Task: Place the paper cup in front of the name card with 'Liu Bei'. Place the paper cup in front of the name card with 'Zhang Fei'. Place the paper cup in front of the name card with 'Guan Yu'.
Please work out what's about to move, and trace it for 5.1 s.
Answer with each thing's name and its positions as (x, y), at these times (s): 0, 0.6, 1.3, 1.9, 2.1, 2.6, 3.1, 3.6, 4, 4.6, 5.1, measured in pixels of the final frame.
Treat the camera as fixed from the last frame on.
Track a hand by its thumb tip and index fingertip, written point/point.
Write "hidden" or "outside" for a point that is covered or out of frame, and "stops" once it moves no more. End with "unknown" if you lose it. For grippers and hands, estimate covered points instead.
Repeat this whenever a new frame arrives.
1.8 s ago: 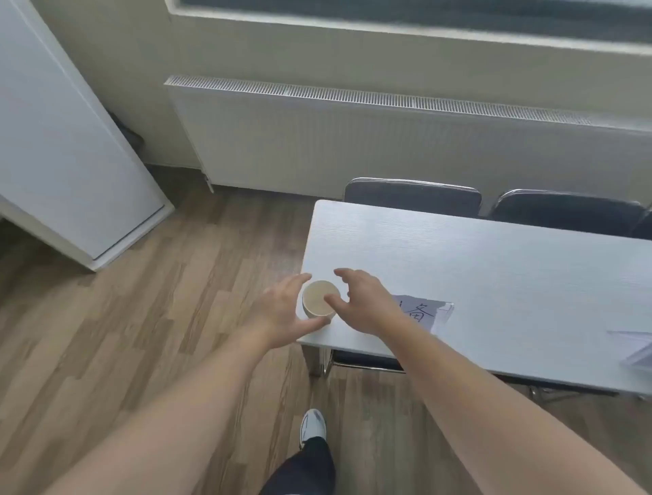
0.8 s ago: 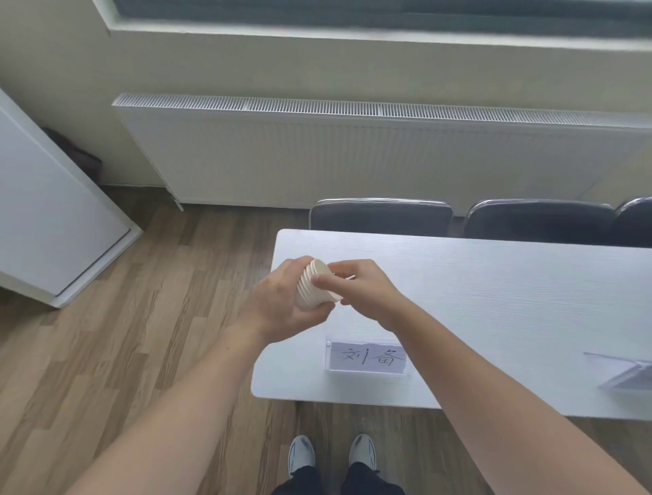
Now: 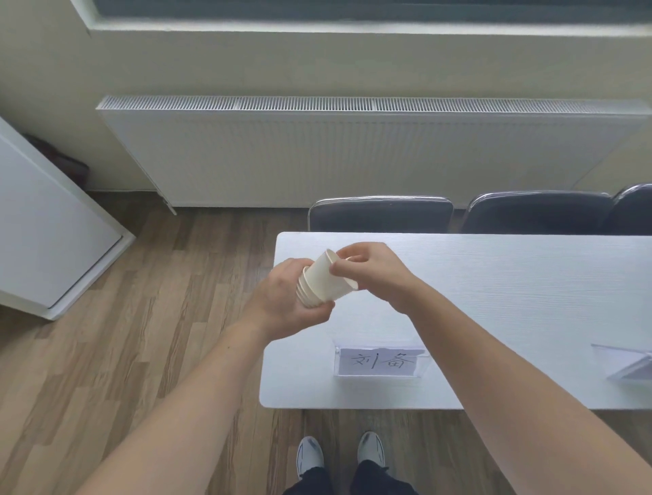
stack of white paper cups: (308, 290) (298, 299) (358, 294) (634, 350) outside outside outside (649, 289) outside outside outside
white paper cup: (330, 276) (359, 293) (365, 299) (365, 299) (365, 299) (365, 299) (365, 299) (365, 299) (365, 299) hidden hidden
white paper cup: hidden hidden hidden hidden outside outside outside (639, 297) stops
left hand: (329, 303)/(318, 274) (322, 311)/(296, 275) (385, 315)/(358, 269) outside/(619, 312) outside outside outside/(640, 269) outside/(631, 265) outside outside outside
right hand: (331, 267)/(329, 267) (351, 304)/(366, 272) (396, 293)/(412, 277) outside/(631, 327) outside outside outside (643, 310)/(648, 277) outside outside outside

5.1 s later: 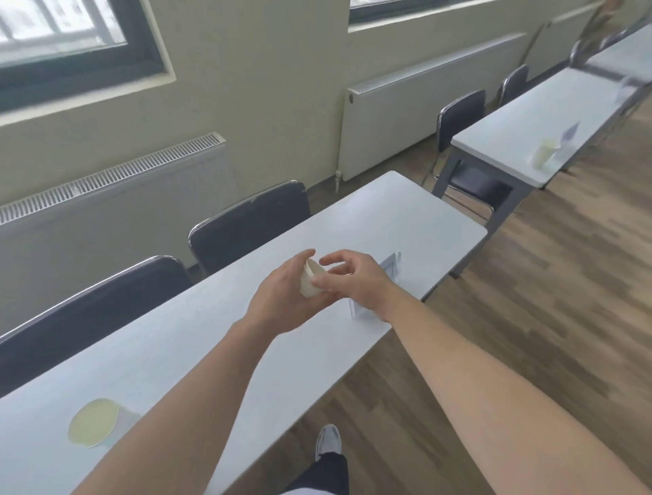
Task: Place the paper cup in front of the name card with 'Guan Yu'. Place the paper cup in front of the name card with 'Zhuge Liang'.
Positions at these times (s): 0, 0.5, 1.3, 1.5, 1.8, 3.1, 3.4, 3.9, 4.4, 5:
stack of white paper cups: (310, 280) (336, 231) (333, 247) (328, 256) (326, 267) (483, 167) (541, 149) (559, 131) (554, 115) (547, 123)
white paper cup: hidden hidden (350, 227) (350, 240) (342, 251) (354, 250) (354, 250) hidden hidden hidden
left hand: (342, 289)/(312, 249) (361, 236)/(329, 214) (354, 241)/(316, 237) (348, 248)/(309, 246) (347, 258)/(306, 257) (503, 169)/(471, 151) (567, 152)/(528, 133) (579, 134)/(549, 117) (572, 116)/(542, 105) (563, 122)/(532, 118)
right hand: (311, 278)/(318, 263) (348, 226)/(350, 239) (355, 218)/(355, 210) (351, 243)/(345, 226) (348, 261)/(337, 241) (491, 164)/(480, 165) (546, 146)/(534, 148) (565, 127)/(556, 130) (568, 121)/(566, 124) (558, 150)/(537, 137)

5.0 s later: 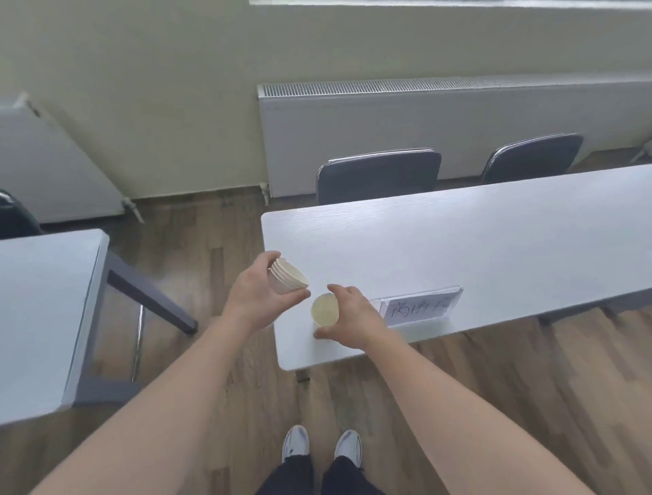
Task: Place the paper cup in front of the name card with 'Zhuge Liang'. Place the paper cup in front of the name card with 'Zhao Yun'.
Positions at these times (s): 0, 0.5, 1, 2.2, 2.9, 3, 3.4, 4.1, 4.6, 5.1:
stack of white paper cups: (285, 277) (305, 258) (331, 250) (618, 245) outside outside outside outside outside outside
white paper cup: (326, 311) (360, 252) (383, 247) (466, 256) hidden hidden hidden hidden hidden hidden
left hand: (310, 293)/(279, 254) (325, 270)/(297, 235) (348, 263)/(324, 227) outside/(611, 218) outside outside outside outside outside outside
right hand: (314, 332)/(330, 284) (348, 263)/(370, 233) (372, 256)/(394, 229) (636, 247)/(616, 235) outside outside outside outside outside outside

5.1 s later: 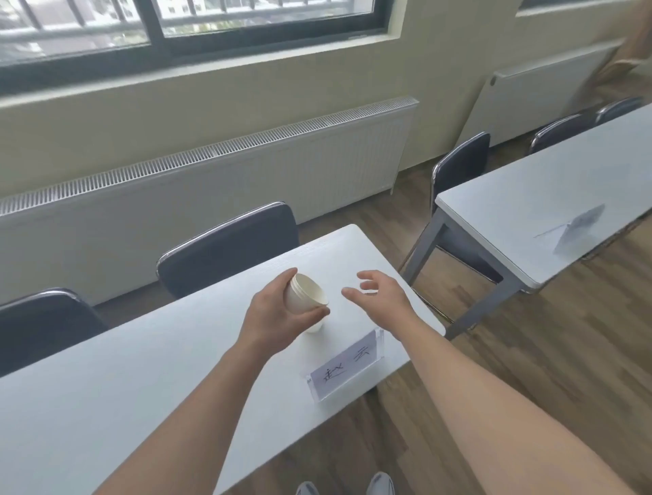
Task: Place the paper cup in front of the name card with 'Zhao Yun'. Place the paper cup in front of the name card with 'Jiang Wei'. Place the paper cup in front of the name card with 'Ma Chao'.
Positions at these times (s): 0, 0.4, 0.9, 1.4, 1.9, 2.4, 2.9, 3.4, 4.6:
stack of white paper cups: (304, 294) (444, 257) (633, 233) (643, 191) (595, 170) (556, 177) (556, 177) (592, 156) outside
white paper cup: hidden hidden hidden (643, 187) (606, 162) (555, 187) (541, 197) (545, 202) (545, 202)
left hand: (328, 310)/(296, 267) (479, 277)/(444, 236) outside/(633, 210) outside/(642, 177) (618, 175)/(595, 157) (574, 179)/(546, 164) (573, 179)/(545, 165) (612, 158)/(582, 142) outside
right hand: (343, 288)/(357, 275) (458, 258)/(455, 242) (650, 230)/(635, 215) outside (632, 143)/(624, 144) (561, 182)/(559, 172) (548, 199)/(542, 183) (594, 167)/(591, 161) outside

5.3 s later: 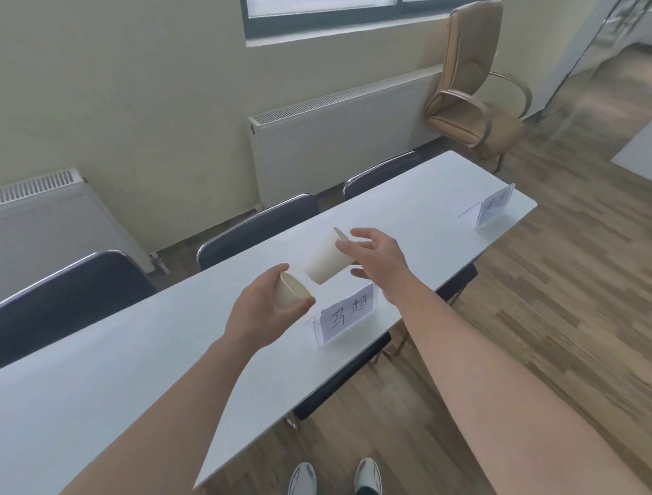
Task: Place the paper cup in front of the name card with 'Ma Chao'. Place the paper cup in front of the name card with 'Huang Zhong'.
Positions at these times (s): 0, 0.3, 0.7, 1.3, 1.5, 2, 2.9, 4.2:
stack of white paper cups: (290, 292) (285, 296) (274, 298) (284, 285) (305, 266) (414, 213) (492, 148) (467, 180)
white paper cup: (329, 257) (324, 267) (305, 272) stops
left hand: (310, 299)/(285, 265) (305, 298)/(276, 272) (294, 300)/(263, 277) (305, 286)/(273, 263) (326, 269)/(294, 244) (451, 221)/(404, 191) (505, 157)/(481, 136) (493, 178)/(465, 178)
right hand: (338, 243)/(350, 232) (319, 269)/(328, 246) (305, 280)/(307, 253) (312, 278)/(316, 246) (330, 260)/(335, 235) (428, 203)/(417, 206) (505, 133)/(499, 135) (469, 185)/(460, 170)

